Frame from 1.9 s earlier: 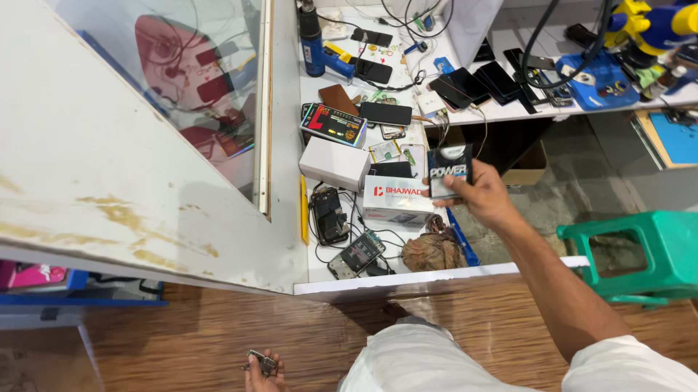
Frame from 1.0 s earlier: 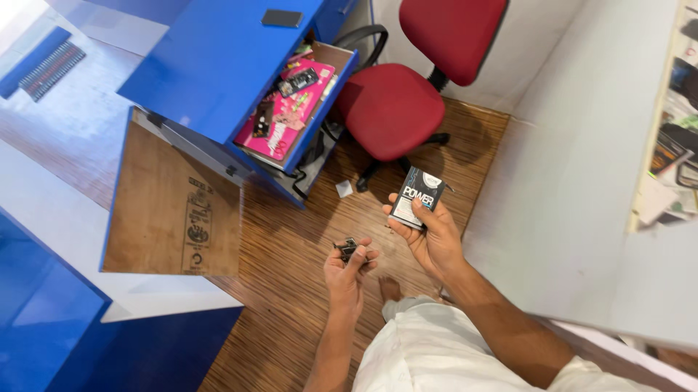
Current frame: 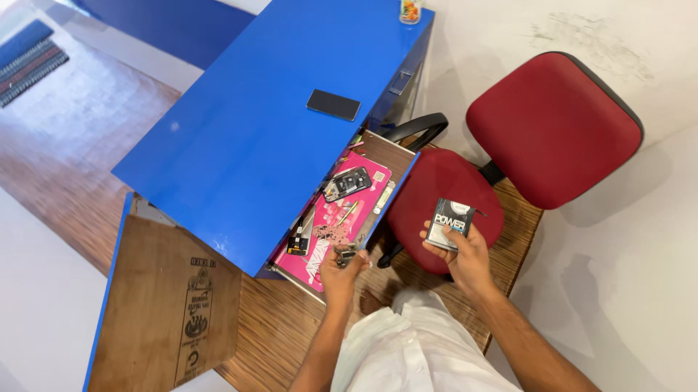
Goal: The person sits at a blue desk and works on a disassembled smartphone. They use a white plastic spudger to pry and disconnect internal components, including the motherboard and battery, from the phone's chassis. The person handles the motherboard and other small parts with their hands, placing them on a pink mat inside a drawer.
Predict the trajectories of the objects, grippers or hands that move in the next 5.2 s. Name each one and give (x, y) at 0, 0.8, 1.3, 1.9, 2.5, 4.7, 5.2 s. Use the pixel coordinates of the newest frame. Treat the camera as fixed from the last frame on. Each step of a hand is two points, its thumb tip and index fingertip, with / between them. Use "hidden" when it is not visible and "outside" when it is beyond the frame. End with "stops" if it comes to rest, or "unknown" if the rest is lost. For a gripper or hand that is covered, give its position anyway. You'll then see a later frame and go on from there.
black and white POWER battery box: (449, 225) (405, 61) outside stops
phone motherboard: (346, 255) (312, 289) (263, 215) (227, 169) (206, 159) (244, 171) (244, 171)
red office chair: (453, 201) (453, 201) (453, 201) (453, 201) (453, 201) hidden (388, 152)
left hand: (362, 252)/(355, 249) (317, 264)/(307, 270) (275, 195)/(266, 197) (238, 153)/(233, 154) (223, 144)/(199, 149) unknown
right hand: (448, 227)/(442, 218) (405, 62)/(407, 56) (420, 20)/(426, 13) (371, 51)/(375, 56) (347, 54)/(347, 56) (401, 126)/(407, 125) (376, 138)/(380, 131)

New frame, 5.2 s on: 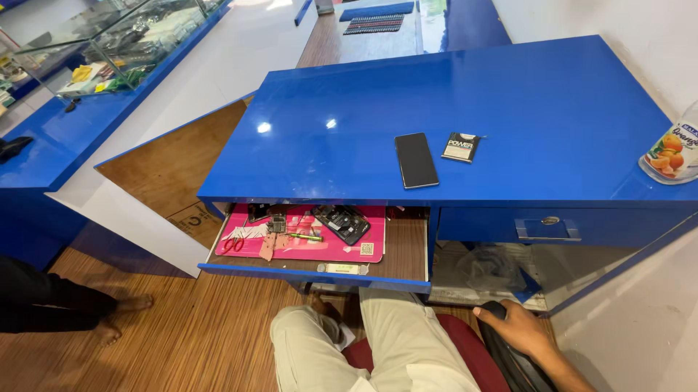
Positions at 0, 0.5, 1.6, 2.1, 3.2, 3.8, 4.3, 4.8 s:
phone motherboard: (277, 224) (277, 224) (277, 224) (277, 224) (277, 224) (277, 224) (309, 220) (364, 175)
open smartphone chassis with battery: (342, 222) (342, 222) (342, 222) (342, 222) (381, 203) (342, 260) (348, 256) (356, 232)
blue-fronted desk drawer with pink mat: (322, 242) (322, 242) (387, 216) (364, 222) (358, 231) stops
red office chair: (458, 351) (498, 335) stops
right hand: (476, 318)/(502, 312) (523, 215)/(534, 213) (596, 199)/(598, 198) (408, 272)/(423, 240) (407, 267)/(415, 223) (329, 230)/(319, 210) (316, 227)/(309, 224) (379, 197)/(375, 191)

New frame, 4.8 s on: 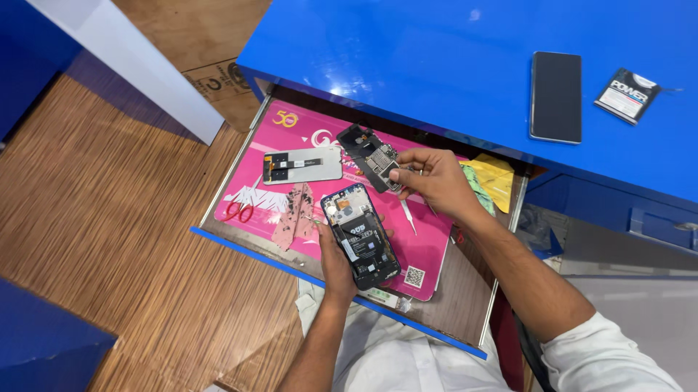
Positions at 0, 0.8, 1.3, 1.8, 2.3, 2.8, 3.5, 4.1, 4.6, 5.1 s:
phone motherboard: (384, 166) (394, 200) (389, 203) (408, 198) (408, 237) (408, 253) (424, 194) (420, 205) (414, 199) (409, 207)
open smartphone chassis with battery: (361, 236) (375, 248) stops
left hand: (319, 224)/(364, 212) (352, 229)/(374, 225) (349, 225)/(377, 224) (358, 229)/(376, 224) (375, 238)/(381, 224) (384, 236)/(382, 226) (393, 243)/(381, 225) (397, 245)/(382, 225) stops
right hand: (392, 176)/(388, 167) (418, 199)/(401, 188) (397, 210)/(399, 168) (407, 206)/(401, 181) (411, 252)/(398, 239) (410, 266)/(397, 255) (425, 205)/(432, 177) (415, 217)/(426, 208) (411, 209)/(412, 181) (412, 205)/(407, 194)

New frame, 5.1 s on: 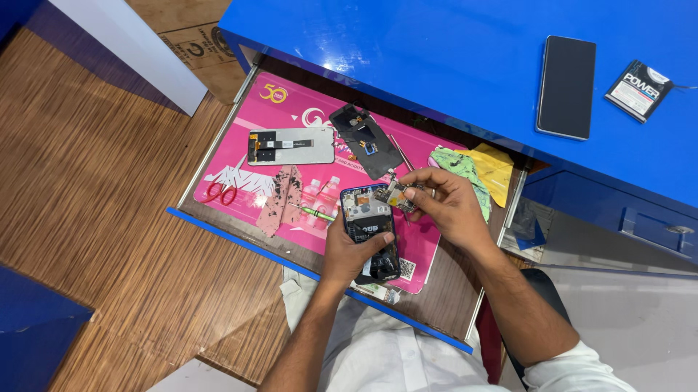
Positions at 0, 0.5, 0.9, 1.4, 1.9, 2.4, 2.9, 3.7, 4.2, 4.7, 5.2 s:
phone motherboard: (405, 196) (393, 204) (384, 205) (372, 204) (372, 202) (372, 202) (371, 204) (370, 195) (371, 203) stops
right hand: (408, 194)/(403, 181) (392, 227)/(381, 190) (388, 223)/(386, 196) (379, 224)/(378, 208) (381, 223)/(383, 206) (385, 220)/(381, 212) (390, 223)/(377, 209) (377, 203)/(364, 181) (386, 202)/(371, 194) (387, 206)/(371, 199) (403, 230)/(368, 210)

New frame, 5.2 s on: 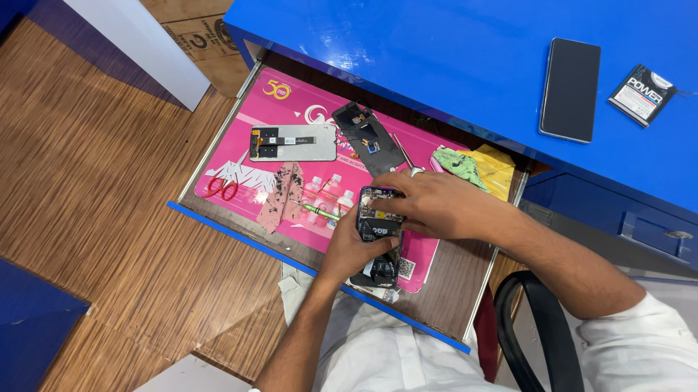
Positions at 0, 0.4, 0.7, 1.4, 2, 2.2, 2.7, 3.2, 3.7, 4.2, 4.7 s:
phone motherboard: (380, 205) (379, 205) (383, 206) (390, 211) stops
right hand: (406, 229)/(372, 208) (409, 222)/(382, 209) (413, 221)/(388, 213) (414, 214)/(385, 204) (415, 222)/(388, 211) (414, 225)/(390, 210) (419, 235)/(397, 222) (423, 237)/(399, 223) (425, 231)/(403, 223) (419, 221)/(407, 197) (400, 224)/(400, 202)

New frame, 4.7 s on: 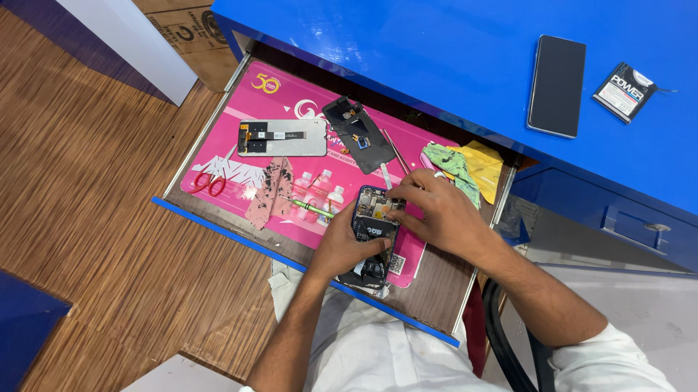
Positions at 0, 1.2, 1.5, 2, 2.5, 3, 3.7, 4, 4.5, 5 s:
phone motherboard: (380, 206) (378, 207) (375, 205) (358, 197) (335, 209) (337, 218) (339, 222) (340, 223) (340, 222) (335, 218)
open smartphone chassis with battery: (372, 236) (370, 238) (369, 236) (373, 224) (358, 223) (357, 228) (359, 232) (360, 233) stops
left hand: (389, 243)/(383, 208) (387, 243)/(381, 209) (386, 241)/(379, 209) (311, 197)/(367, 196) (306, 202)/(348, 187) (312, 215)/(347, 194) (315, 218)/(354, 196) (317, 218)/(355, 196) (316, 217)/(356, 194) (309, 211)/(347, 197)
right hand: (391, 218)/(391, 196) (397, 202)/(397, 188) (395, 199)/(393, 184) (375, 182)/(369, 172) (347, 255)/(354, 204) (343, 250)/(350, 208) (346, 249)/(347, 218) (347, 248)/(346, 224) (352, 244)/(349, 226) (353, 231)/(357, 213)

